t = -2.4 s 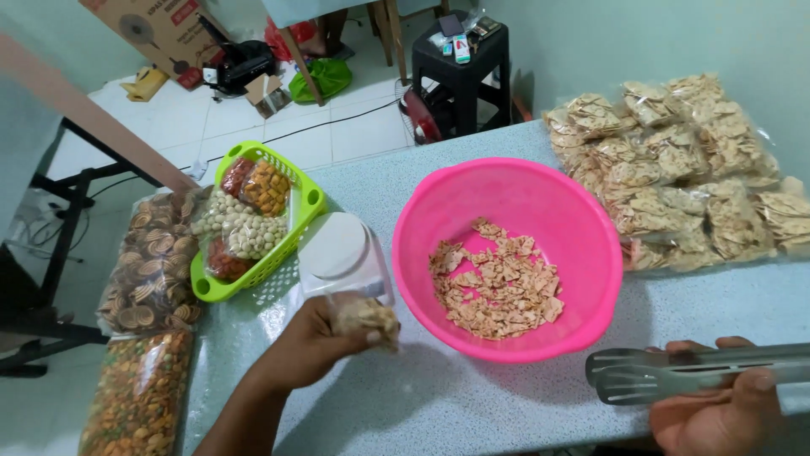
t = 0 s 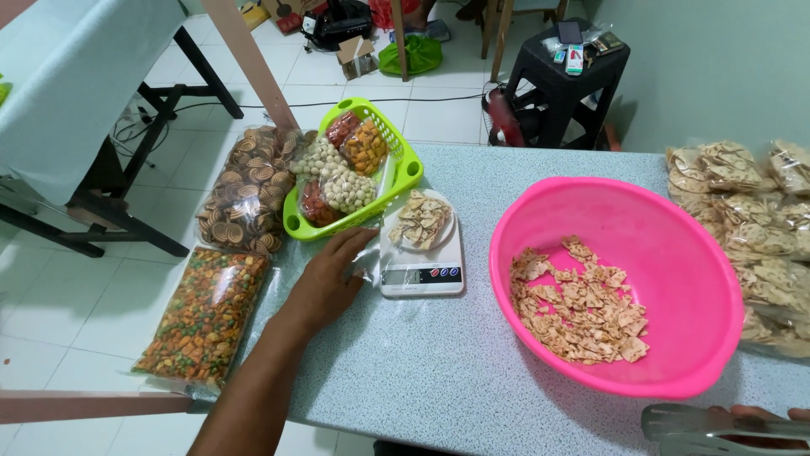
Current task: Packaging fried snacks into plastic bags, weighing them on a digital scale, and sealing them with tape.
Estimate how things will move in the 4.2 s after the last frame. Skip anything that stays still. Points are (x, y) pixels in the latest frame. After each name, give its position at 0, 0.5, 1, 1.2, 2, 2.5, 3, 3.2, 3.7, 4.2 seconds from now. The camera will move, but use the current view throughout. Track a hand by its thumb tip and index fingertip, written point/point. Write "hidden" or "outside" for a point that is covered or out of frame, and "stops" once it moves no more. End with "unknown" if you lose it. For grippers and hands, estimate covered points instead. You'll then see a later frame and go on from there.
small clear plastic bag of chips: (418, 223) (403, 245) (516, 431) (550, 438) (544, 423) (548, 417) (547, 417) (556, 428) (551, 426) (551, 434)
metal slotted tongs: hidden outside outside outside outside outside outside outside outside (727, 437)
left hand: (359, 274)/(376, 231) (380, 265)/(383, 254) (494, 398)/(500, 391) (536, 438)/(546, 403) outside/(559, 444) (557, 448)/(570, 414) (559, 441)/(563, 421) (544, 443)/(564, 410) (546, 443)/(565, 410) (546, 454)/(565, 418)

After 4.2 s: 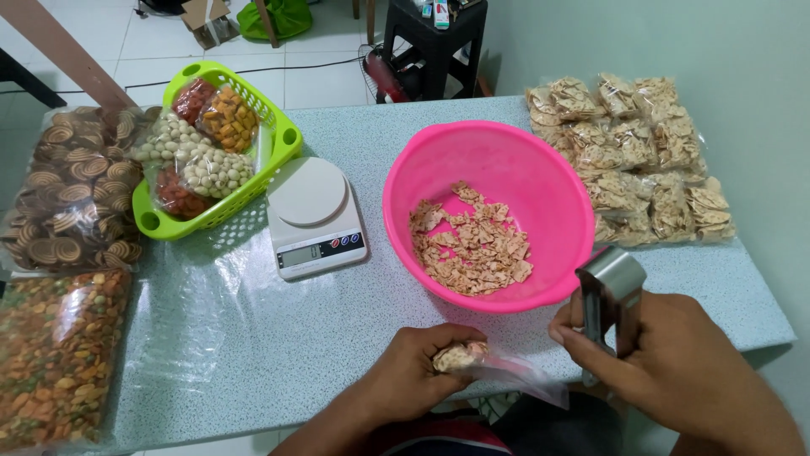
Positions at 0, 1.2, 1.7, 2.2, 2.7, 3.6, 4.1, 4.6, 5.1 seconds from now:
small clear plastic bag of chips: (476, 360) (476, 350) (471, 342) (474, 343) (480, 349) (469, 358) (439, 333) (430, 322) (429, 318)
metal slotted tongs: (605, 317) (673, 392) (605, 395) (632, 337) (579, 327) (654, 200) (528, 233) (652, 193) (651, 220)
left hand: (474, 379)/(485, 342) (481, 378)/(488, 343) (481, 368)/(483, 343) (482, 363)/(475, 355) (478, 371)/(486, 343) (473, 384)/(484, 352) (438, 357)/(451, 332) (433, 347)/(443, 321) (432, 346)/(444, 317)
right hand: (561, 344)/(625, 380) (577, 376)/(605, 404) (551, 376)/(556, 369) (567, 364)/(582, 361) (548, 356)/(559, 338) (590, 192)/(600, 182) (508, 261)/(509, 245) (599, 226)/(622, 177) (612, 256)/(642, 184)

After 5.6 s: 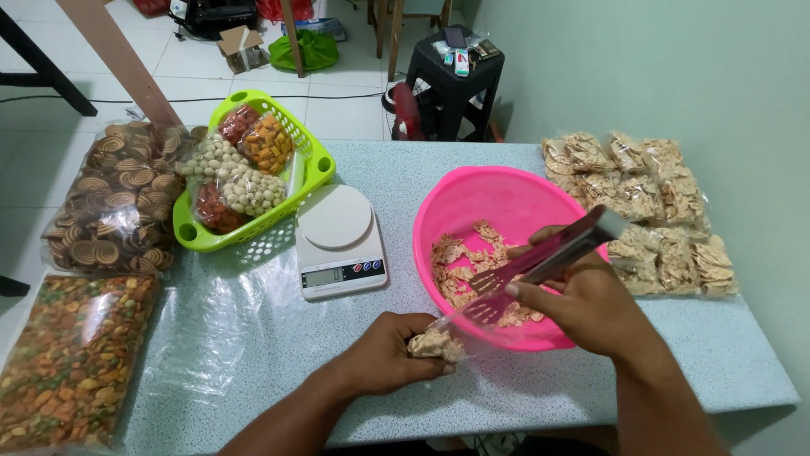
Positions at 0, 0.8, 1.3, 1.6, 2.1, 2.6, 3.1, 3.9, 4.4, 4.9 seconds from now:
small clear plastic bag of chips: (442, 342) (444, 340) (443, 340) (443, 339) (444, 338) (446, 339) (444, 338) (444, 338) (430, 323) (416, 328)
metal slotted tongs: (542, 263) (669, 253) (590, 238) (523, 264) (662, 256) (587, 216) (555, 226) (673, 259) (680, 352) (638, 360)
left hand: (449, 374)/(450, 354) (450, 370)/(453, 350) (449, 371)/(450, 351) (448, 370)/(450, 351) (448, 369)/(454, 347) (448, 369)/(455, 346) (447, 369)/(453, 347) (447, 367)/(459, 340) (449, 350)/(454, 321) (410, 312)/(414, 310)
right hand: (510, 290)/(517, 255) (642, 271)/(676, 220) (547, 269)/(552, 234) (500, 292)/(502, 276) (643, 272)/(683, 220) (543, 239)/(558, 220) (522, 249)/(521, 243) (679, 275)/(707, 220) (705, 349)/(686, 328) (666, 347)/(650, 332)

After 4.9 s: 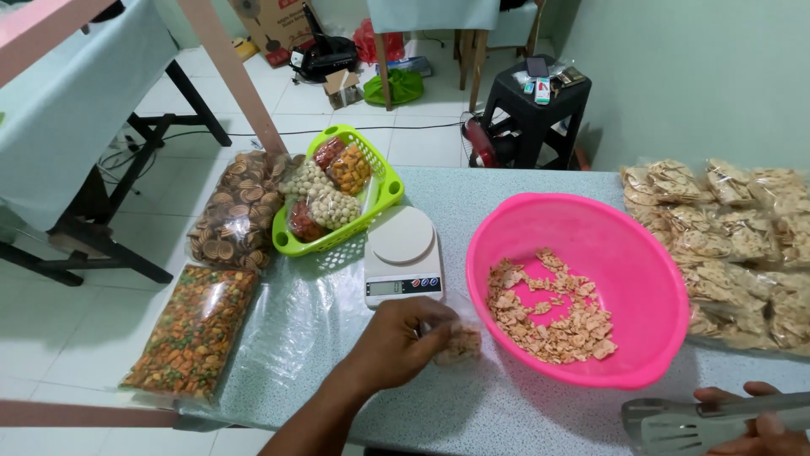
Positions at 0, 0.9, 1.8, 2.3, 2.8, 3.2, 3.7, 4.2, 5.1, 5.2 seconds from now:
small clear plastic bag of chips: (457, 342) (400, 230) (393, 233) (371, 240) (417, 299) (458, 337) stops
metal slotted tongs: (724, 421) (707, 416) (709, 417) (712, 413) (720, 417) (720, 420) (723, 419) (726, 416) stops
left hand: (451, 325)/(456, 324) (366, 233)/(346, 226) (346, 233)/(335, 259) (357, 234)/(359, 241) (416, 292)/(419, 292) (472, 375)/(447, 281) (483, 364)/(483, 313) (484, 355)/(478, 314) (475, 366)/(479, 353) (473, 368)/(478, 356)
right hand: (762, 411)/(743, 390) (756, 410)/(734, 386) (754, 410)/(734, 384) (750, 400)/(731, 385) (743, 408)/(730, 388) (739, 406)/(734, 389) stops

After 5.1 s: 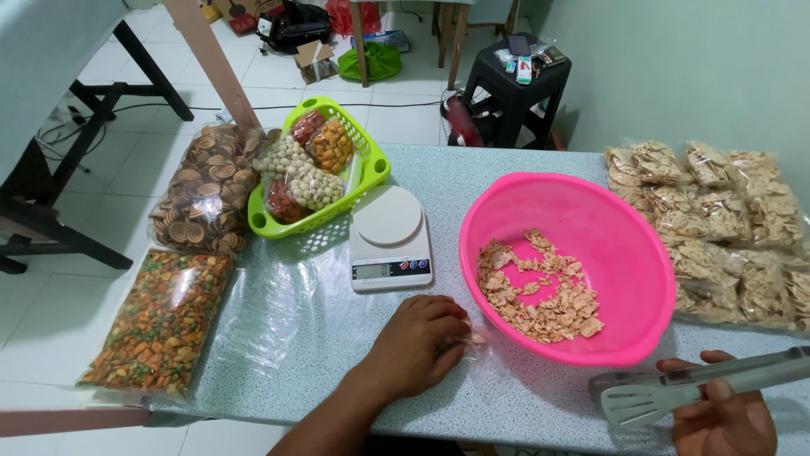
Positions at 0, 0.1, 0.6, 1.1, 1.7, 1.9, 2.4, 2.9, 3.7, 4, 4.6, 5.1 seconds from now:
small clear plastic bag of chips: (471, 341) (471, 341) (471, 341) (475, 365) (595, 407) outside (609, 366) (728, 403) outside outside (449, 424) (430, 365)
metal slotted tongs: (704, 384) (705, 385) (709, 378) (714, 381) outside (531, 427) (588, 348) (700, 333) (632, 338) (591, 415) (620, 427) outside
left hand: (467, 348)/(471, 335) (465, 349)/(469, 338) (459, 372)/(466, 360) (458, 367)/(470, 328) (495, 398)/(508, 373) (496, 425)/(515, 377) (534, 417)/(534, 388) outside/(566, 400) outside/(584, 428) outside (472, 423)/(465, 384) (455, 400)/(443, 369)
right hand: (714, 382)/(706, 355) (712, 382)/(705, 355) (705, 381)/(707, 362) (729, 378)/(714, 354) (558, 449)/(571, 438) (558, 435)/(536, 404) (552, 380)/(545, 364) (648, 379)/(659, 377) (642, 389)/(621, 343) (639, 446)/(595, 398) (617, 448)/(613, 424) outside/(561, 439)

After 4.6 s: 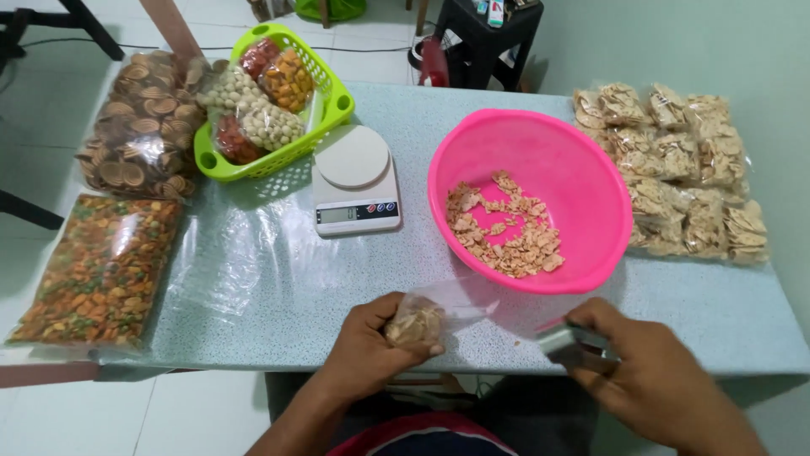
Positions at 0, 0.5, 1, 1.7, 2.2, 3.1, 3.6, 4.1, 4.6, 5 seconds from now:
small clear plastic bag of chips: (420, 320) (402, 302) (407, 305) (421, 303) (425, 302) (431, 306) (426, 304) (423, 296) stops
metal slotted tongs: (576, 347) (517, 394) (530, 393) (543, 179) (590, 181) (668, 148) (629, 151) (647, 121) (532, 139) (553, 129)
left hand: (440, 352)/(433, 317) (424, 334)/(412, 306) (428, 332)/(415, 305) (441, 326)/(437, 298) (444, 324)/(439, 298) (448, 325)/(444, 300) (446, 327)/(443, 298) (444, 324)/(440, 288) stops
right hand: (572, 365)/(570, 345) (522, 382)/(521, 364) (541, 390)/(534, 364) (514, 165)/(517, 183) (556, 200)/(576, 181) (628, 158)/(648, 127) (563, 221)/(544, 188) (590, 166)/(609, 112) (503, 138)/(522, 141) (527, 136)/(531, 134)

